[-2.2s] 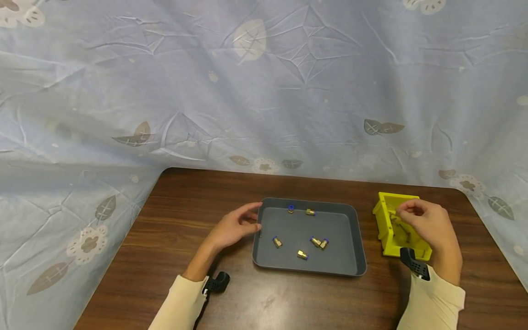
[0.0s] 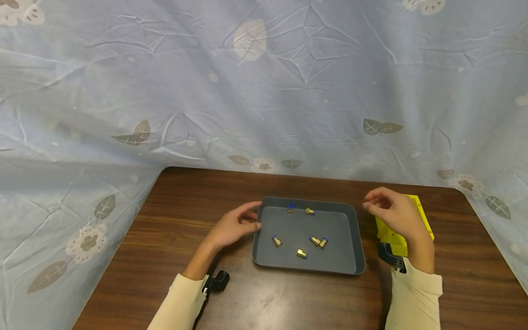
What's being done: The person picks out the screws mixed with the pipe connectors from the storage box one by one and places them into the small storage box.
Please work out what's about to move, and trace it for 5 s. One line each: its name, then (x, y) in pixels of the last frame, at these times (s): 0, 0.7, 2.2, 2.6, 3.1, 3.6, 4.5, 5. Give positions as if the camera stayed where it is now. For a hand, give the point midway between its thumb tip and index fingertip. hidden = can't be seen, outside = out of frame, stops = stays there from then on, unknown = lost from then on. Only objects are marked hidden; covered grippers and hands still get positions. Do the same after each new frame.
right hand: (353, 201) (340, 201) (305, 210) (299, 214) (292, 217) (285, 219) (265, 220) (258, 220)

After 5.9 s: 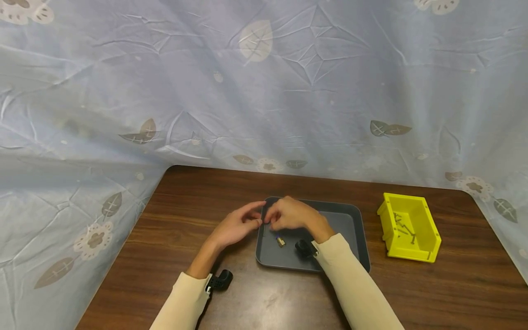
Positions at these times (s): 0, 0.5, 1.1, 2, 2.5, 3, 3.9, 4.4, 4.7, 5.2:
small thin metal screw: hidden hidden hidden (269, 240) (269, 234) (272, 228) (293, 218) (306, 216) (315, 216) (333, 215)
right hand: (261, 223) (261, 223) (262, 225) (262, 235) (265, 229) (268, 225) (288, 216) (300, 215) (307, 216) (324, 215)

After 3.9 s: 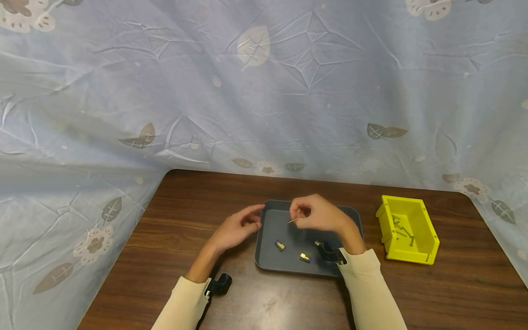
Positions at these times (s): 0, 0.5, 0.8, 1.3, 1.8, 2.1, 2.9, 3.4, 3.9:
small thin metal screw: (292, 221) (305, 218) (314, 219) (332, 217) (349, 216) (359, 215) (389, 211) (402, 213) hidden
right hand: (287, 219) (298, 218) (306, 218) (323, 217) (339, 216) (349, 215) (376, 212) (390, 211) unknown

